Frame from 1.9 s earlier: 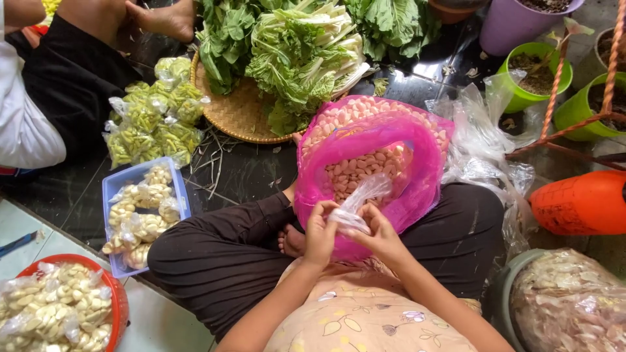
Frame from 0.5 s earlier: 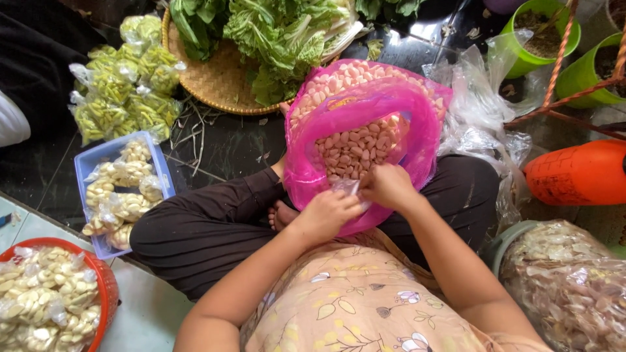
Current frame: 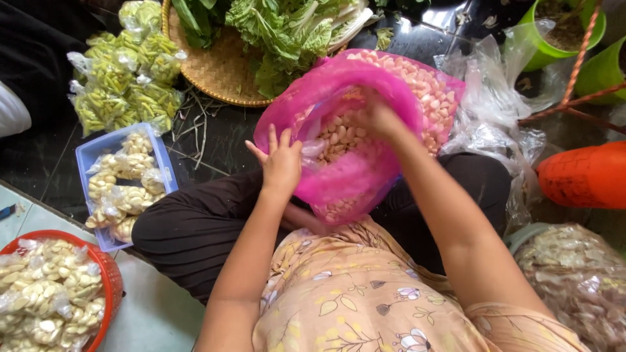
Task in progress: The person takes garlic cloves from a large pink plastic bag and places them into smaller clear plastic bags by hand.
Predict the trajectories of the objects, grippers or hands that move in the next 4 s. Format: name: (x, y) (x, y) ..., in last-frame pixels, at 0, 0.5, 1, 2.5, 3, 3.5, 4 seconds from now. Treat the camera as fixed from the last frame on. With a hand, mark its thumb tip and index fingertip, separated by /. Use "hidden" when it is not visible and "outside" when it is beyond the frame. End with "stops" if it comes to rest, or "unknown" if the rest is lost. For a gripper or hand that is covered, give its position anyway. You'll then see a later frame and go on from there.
small clear plastic bag: (311, 151) (320, 176) (314, 180) (330, 177) (332, 176) (340, 183) (338, 184)
handful of garlic cloves: hidden hidden hidden hidden hidden (368, 163) (351, 175)
left hand: (297, 154)/(300, 150) (311, 193)/(312, 187) (309, 201)/(303, 201) (328, 194)/(328, 192) (330, 193)/(333, 190) (340, 194)/(343, 192) (344, 198)/(345, 194)
right hand: (335, 118)/(346, 80) (334, 155)/(337, 147) (390, 113)/(393, 123) (331, 155)/(337, 132) (354, 144)/(356, 141) (380, 135)/(369, 146) (361, 150)/(353, 151)

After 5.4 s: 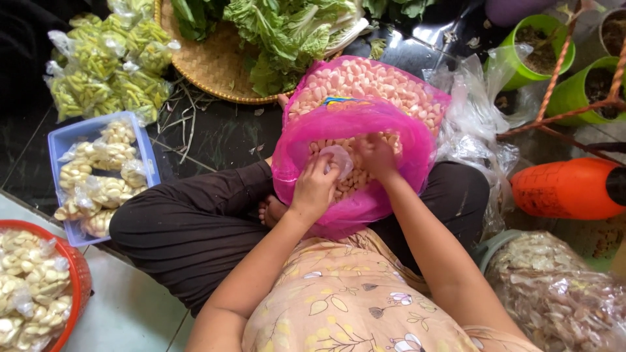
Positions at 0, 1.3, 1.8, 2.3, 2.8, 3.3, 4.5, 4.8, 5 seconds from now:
small clear plastic bag: (336, 162) (341, 174) (339, 164) (342, 149) (333, 154) (339, 161) (337, 165) (341, 168) (343, 160)
handful of garlic cloves: hidden (350, 158) (338, 163) hidden hidden hidden hidden hidden hidden
handful of garlic cloves: hidden hidden hidden hidden hidden (371, 160) (340, 161) (342, 168) hidden
left hand: (335, 181)/(336, 169) (345, 184)/(345, 180) (344, 180)/(344, 177) (342, 164)/(346, 159) (332, 174)/(332, 169) (334, 181)/(340, 173) (338, 181)/(338, 177) (343, 184)/(341, 178) (339, 173)/(340, 169)
right hand: (352, 146)/(356, 141) (366, 145)/(355, 132) (363, 141)/(355, 136) (352, 167)/(350, 142) (340, 169)/(347, 144) (368, 139)/(364, 140) (344, 147)/(346, 139) (350, 155)/(354, 147) (351, 155)/(359, 151)

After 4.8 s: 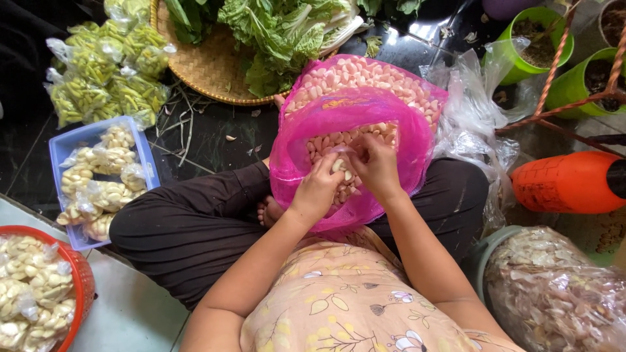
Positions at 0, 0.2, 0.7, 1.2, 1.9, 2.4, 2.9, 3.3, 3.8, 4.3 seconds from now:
small clear plastic bag: (340, 168) (341, 160) (342, 155) (333, 154) (335, 222) (340, 190) (323, 180) (333, 202) (330, 197) (334, 191)
left hand: (343, 184)/(340, 178) (338, 173)/(339, 170) (340, 156)/(332, 160) (330, 188)/(311, 115) (328, 234)/(321, 243) (313, 207)/(324, 222) (332, 206)/(320, 208) (326, 206)/(328, 209) (331, 196)/(333, 196) (324, 195)/(330, 184)
right hand: (349, 155)/(352, 147) (350, 155)/(357, 151) (360, 153)/(359, 151) (344, 170)/(355, 163) (404, 180)/(394, 185) (331, 230)/(336, 222) (355, 208)/(353, 206) (335, 187)/(333, 180) (331, 192)/(329, 187) (331, 186)/(326, 183)

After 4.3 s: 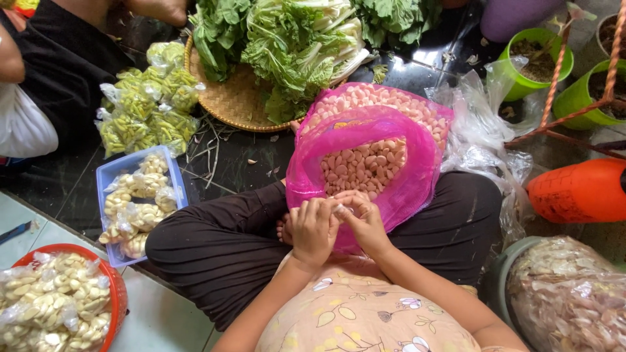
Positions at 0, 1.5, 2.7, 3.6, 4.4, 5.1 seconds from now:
small clear plastic bag: (339, 211) (232, 195) (151, 199) stops
single garlic clove: (251, 161) (251, 161) (260, 163) (348, 217) (354, 221) (348, 215)
left hand: (330, 216)/(335, 205) (195, 200)/(200, 200) (259, 162)/(258, 155) (353, 219)/(352, 211) (363, 225)/(361, 209) (353, 217)/(351, 213)
right hand: (336, 207)/(332, 204) (346, 216)/(340, 200) (364, 206)/(360, 203) (368, 220)/(366, 216) (387, 209)/(381, 214) (369, 219)/(368, 220)

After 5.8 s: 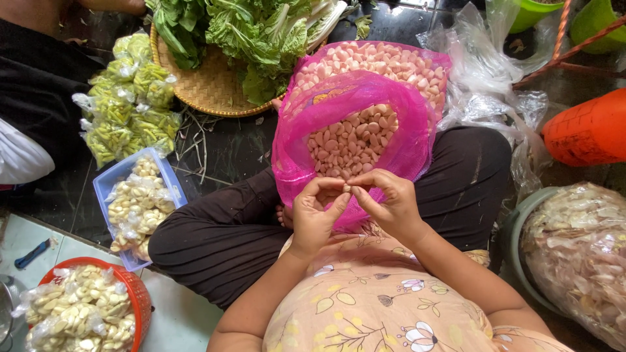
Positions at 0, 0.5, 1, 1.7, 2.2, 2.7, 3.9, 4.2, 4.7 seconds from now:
left hand: (353, 194)/(345, 181) (348, 193)/(344, 189) (341, 187)/(343, 180) (343, 186)/(341, 183) (347, 189)/(350, 181) (347, 190)/(348, 184) (345, 192)/(339, 180) (341, 196)/(338, 188) (338, 192)/(332, 186)

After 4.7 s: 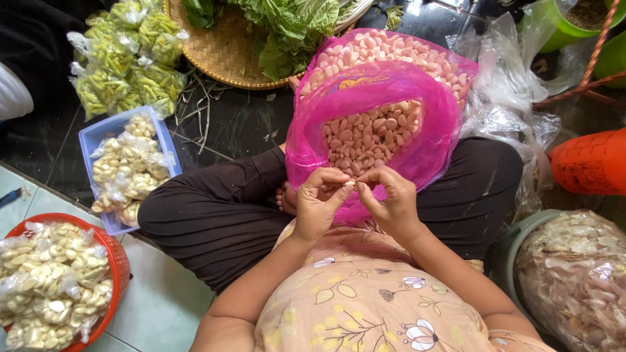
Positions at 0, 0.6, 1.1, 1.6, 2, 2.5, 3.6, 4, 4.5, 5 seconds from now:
small clear plastic bag: hidden hidden hidden hidden hidden hidden hidden (513, 104) (474, 87) (407, 160)
left hand: (351, 183)/(346, 176) (353, 190)/(353, 179) (362, 198)/(356, 182) (359, 195)/(354, 187) (359, 196)/(356, 186) (362, 193)/(358, 184) (375, 166)/(381, 147) (369, 176)/(375, 164) (374, 166)/(374, 160) (373, 189)/(368, 183)
right hand: (359, 182)/(358, 182) (366, 182)/(366, 182) (374, 180)/(368, 179) (362, 191)/(360, 189) (363, 189)/(361, 191) (362, 190)/(360, 188) (526, 293)/(509, 257) (500, 102)/(513, 90) (487, 99)/(479, 99) (394, 171)/(400, 177)

